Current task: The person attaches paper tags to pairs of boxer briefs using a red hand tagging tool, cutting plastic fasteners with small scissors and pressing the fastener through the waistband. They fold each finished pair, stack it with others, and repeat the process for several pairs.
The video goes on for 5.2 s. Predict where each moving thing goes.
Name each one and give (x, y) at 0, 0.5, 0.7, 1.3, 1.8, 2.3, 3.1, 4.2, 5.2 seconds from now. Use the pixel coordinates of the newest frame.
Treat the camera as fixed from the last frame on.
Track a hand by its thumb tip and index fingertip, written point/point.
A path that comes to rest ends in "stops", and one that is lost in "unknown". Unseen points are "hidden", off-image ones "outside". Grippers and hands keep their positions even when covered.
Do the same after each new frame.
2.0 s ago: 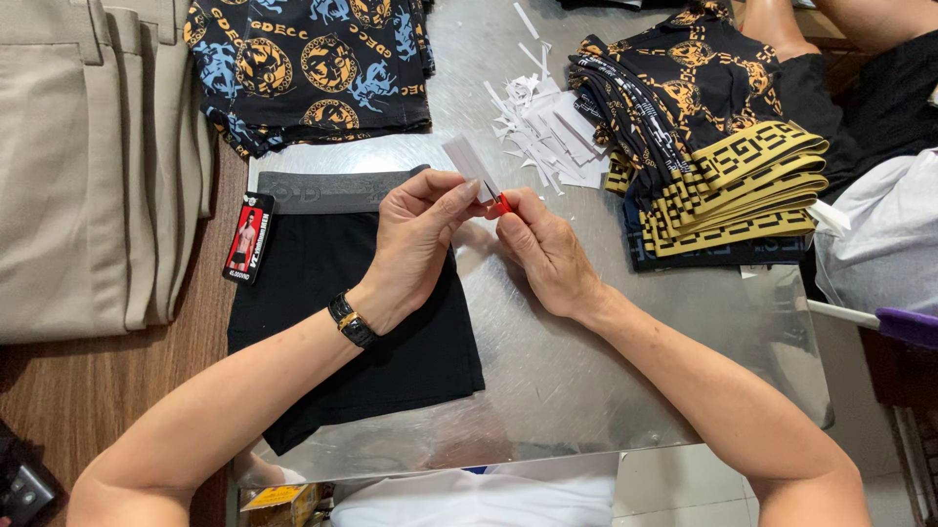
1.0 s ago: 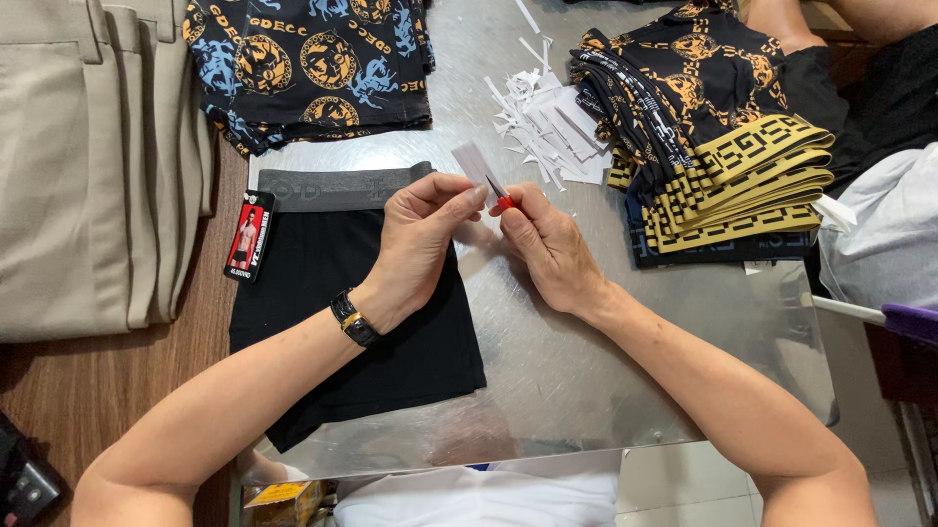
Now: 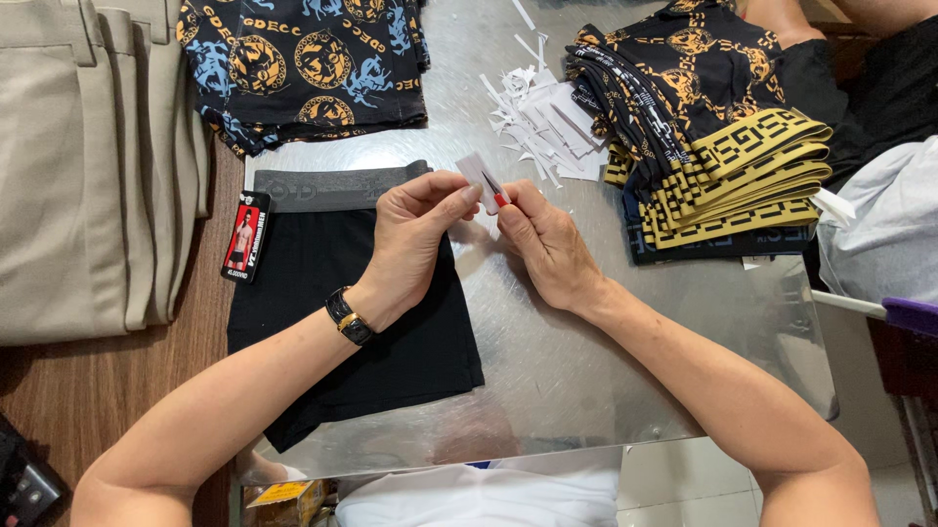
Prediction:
red thread snips: (500, 199) (500, 199) (500, 198) (511, 182) (560, 154) (563, 181) (505, 203) stops
white paper tag: (478, 179) (480, 184) (483, 186) (485, 192) (474, 175) (479, 177) (487, 190) (489, 202) (490, 216)
left hand: (468, 195)/(473, 188) (473, 202)/(478, 196) (475, 205)/(480, 203) (476, 202)/(479, 200) (471, 194)/(476, 188) (471, 191)/(478, 189) (477, 195)/(486, 191) (478, 200)/(485, 196) (482, 205)/(490, 207)
right hand: (506, 209)/(490, 210) (504, 210)/(487, 213) (505, 210)/(487, 211) (519, 187)/(507, 187) (568, 159)/(551, 163) (561, 165)/(540, 162) (510, 212)/(490, 213) (517, 209)/(493, 221) (520, 207)/(506, 233)

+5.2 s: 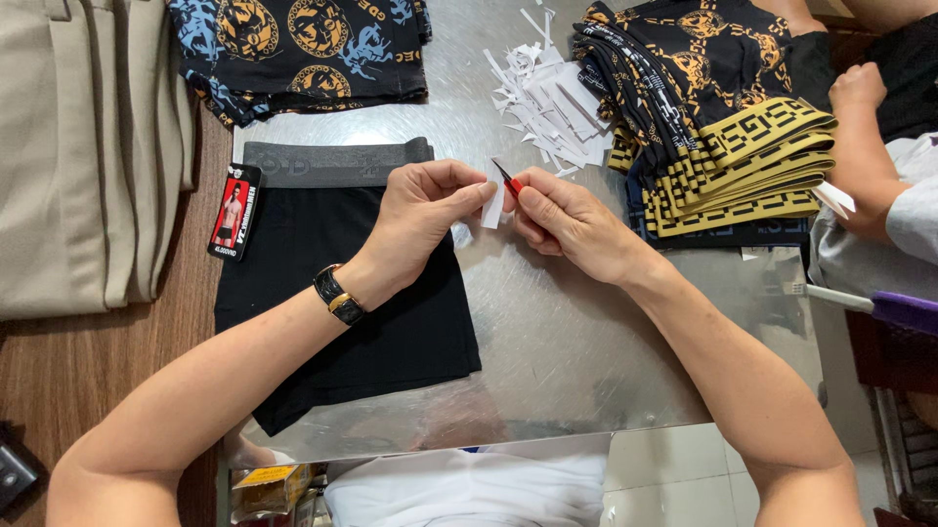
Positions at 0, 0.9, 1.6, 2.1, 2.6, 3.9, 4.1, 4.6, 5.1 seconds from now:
red thread snips: (513, 186) (513, 185) (572, 165) (553, 186) (516, 198) (518, 192) (518, 194) (562, 173) (566, 179)
white paper tag: (492, 199) (492, 204) (506, 214) (473, 171) (466, 163) (471, 176) (473, 179) (472, 159) (496, 193)
left hand: (484, 188)/(492, 190) (486, 190)/(492, 194) (492, 200)/(499, 192) (474, 182)/(482, 179) (468, 170)/(475, 167) (476, 184)/(486, 177) (479, 189)/(487, 184) (472, 172)/(482, 163) (494, 204)/(497, 196)
right hand: (524, 191)/(507, 217) (527, 186)/(510, 212) (526, 195)/(548, 182) (547, 173)/(538, 186) (525, 188)/(499, 216) (529, 191)/(521, 228) (530, 193)/(524, 230) (563, 143)/(534, 164) (515, 204)/(537, 188)

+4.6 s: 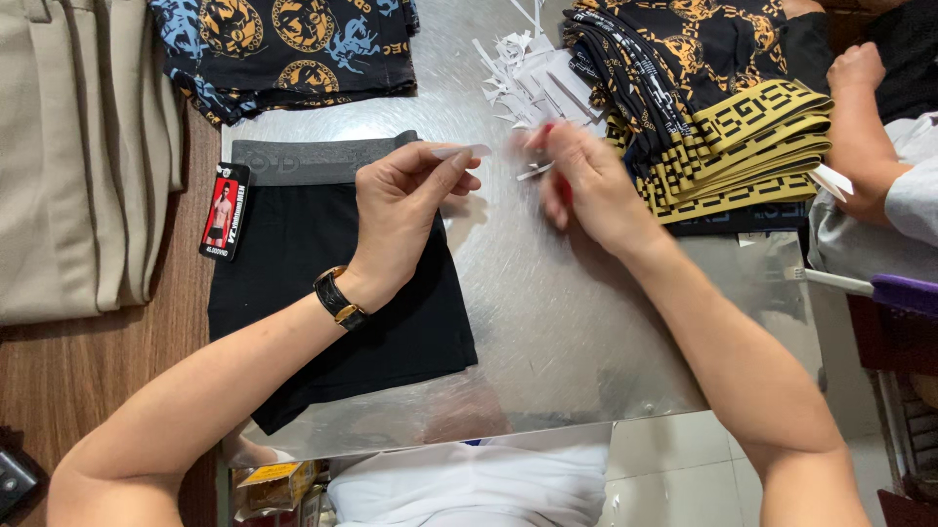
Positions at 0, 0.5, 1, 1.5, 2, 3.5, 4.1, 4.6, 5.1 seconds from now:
red thread snips: (554, 161) (557, 167) (566, 158) (566, 150) (510, 169) (510, 195) (509, 198) (499, 177) (484, 190)
white paper tag: (462, 151) (487, 184) (501, 176) (502, 197) (455, 134) (478, 187) (479, 189) (479, 174) (462, 186)
left hand: (462, 164)/(472, 154) (486, 195)/(489, 187) (479, 195)/(494, 175) (489, 197)/(496, 173) (449, 155)/(459, 149) (470, 172)/(476, 180) (469, 174)/(476, 181) (460, 163)/(475, 163) (445, 175)/(462, 176)
right hand: (554, 131)/(526, 154) (506, 194)/(529, 177) (519, 172)/(517, 169) (516, 175)/(521, 143) (518, 171)/(495, 195) (520, 191)/(506, 222) (520, 192)/(510, 225) (513, 178)/(496, 204) (501, 197)/(486, 211)

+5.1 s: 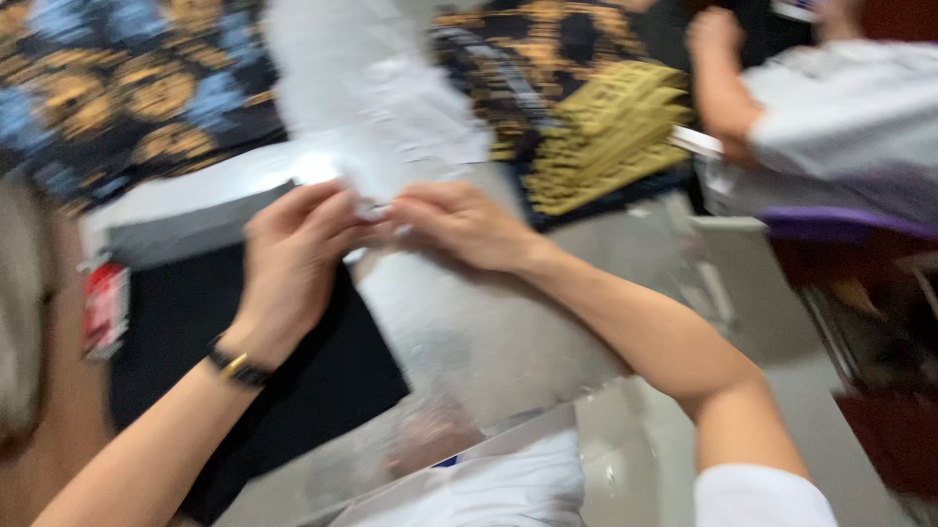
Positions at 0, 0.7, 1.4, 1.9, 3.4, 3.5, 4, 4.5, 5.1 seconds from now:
red thread snips: (383, 204) (367, 227) (365, 226) (388, 204) (414, 211) (415, 210) (413, 211) (413, 211) (427, 191)
white paper tag: (361, 206) (331, 210) (332, 209) (360, 194) (385, 217) (383, 215) (387, 219) (388, 221) (375, 193)
left hand: (340, 199)/(359, 196) (322, 215)/(334, 213) (325, 214)/(337, 211) (345, 197)/(360, 193) (373, 205)/(384, 210) (372, 204)/(383, 209) (376, 207)/(386, 209) (378, 208)/(390, 210) (359, 190)/(373, 190)
right hand: (401, 207)/(393, 224) (377, 231)/(365, 242) (378, 230)/(366, 243) (399, 206)/(400, 233) (424, 208)/(426, 237) (424, 207)/(427, 236) (421, 208)/(426, 237) (421, 209)/(424, 238) (414, 203)/(412, 186)

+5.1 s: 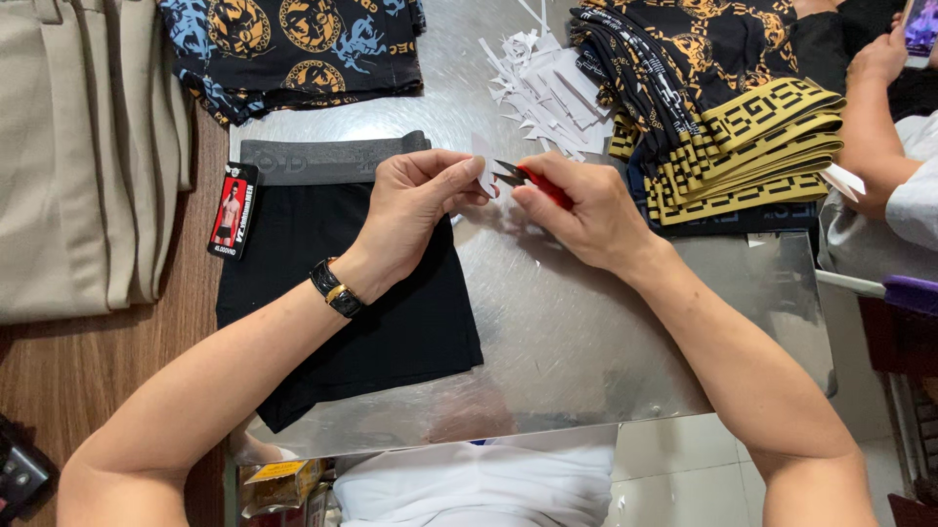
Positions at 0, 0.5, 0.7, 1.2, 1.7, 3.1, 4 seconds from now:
red thread snips: (536, 181) (519, 179) (520, 180) (526, 154) (509, 174) (517, 194) hidden
white paper tag: (484, 171) (485, 175) (484, 176) (484, 175) (492, 177) (485, 202) (463, 204)
left hand: (470, 165)/(482, 168) (465, 161)/(480, 170) (464, 162)/(479, 172) (466, 163)/(479, 168) (471, 165)/(485, 167) (480, 185)/(488, 189) (462, 212)/(466, 212)
right hand: (521, 191)/(521, 173) (507, 198)/(520, 164) (505, 195)/(519, 164) (535, 162)/(517, 176) (522, 176)/(509, 204) (528, 189)/(521, 224) (504, 186)/(527, 153)

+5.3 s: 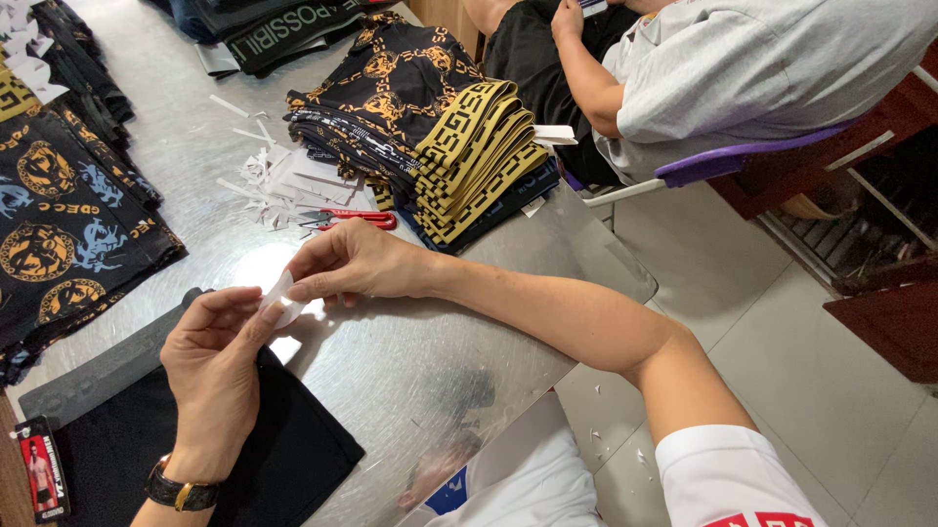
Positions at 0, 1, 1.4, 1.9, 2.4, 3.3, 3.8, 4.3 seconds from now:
white paper tag: (283, 299) (289, 289) (294, 290) (299, 249) (256, 240) (252, 259) (232, 270) (207, 283)
black boxer briefs with grey waistband: (176, 435) (176, 435) (176, 435) (176, 435) (200, 410) (208, 410) (205, 419) (201, 435)
left hand: (268, 310)/(260, 291) (267, 310)/(263, 291) (264, 312)/(257, 290) (218, 266)/(215, 257) (237, 293)/(195, 254) (237, 283)/(214, 256) (227, 295)/(201, 251) (68, 405)/(54, 385)
right hand: (297, 294)/(287, 292) (302, 279)/(299, 281) (302, 270)/(299, 280) (314, 238)/(317, 247) (271, 222)/(276, 227) (239, 247)/(247, 229) (238, 281)/(225, 263) (199, 301)/(183, 269)

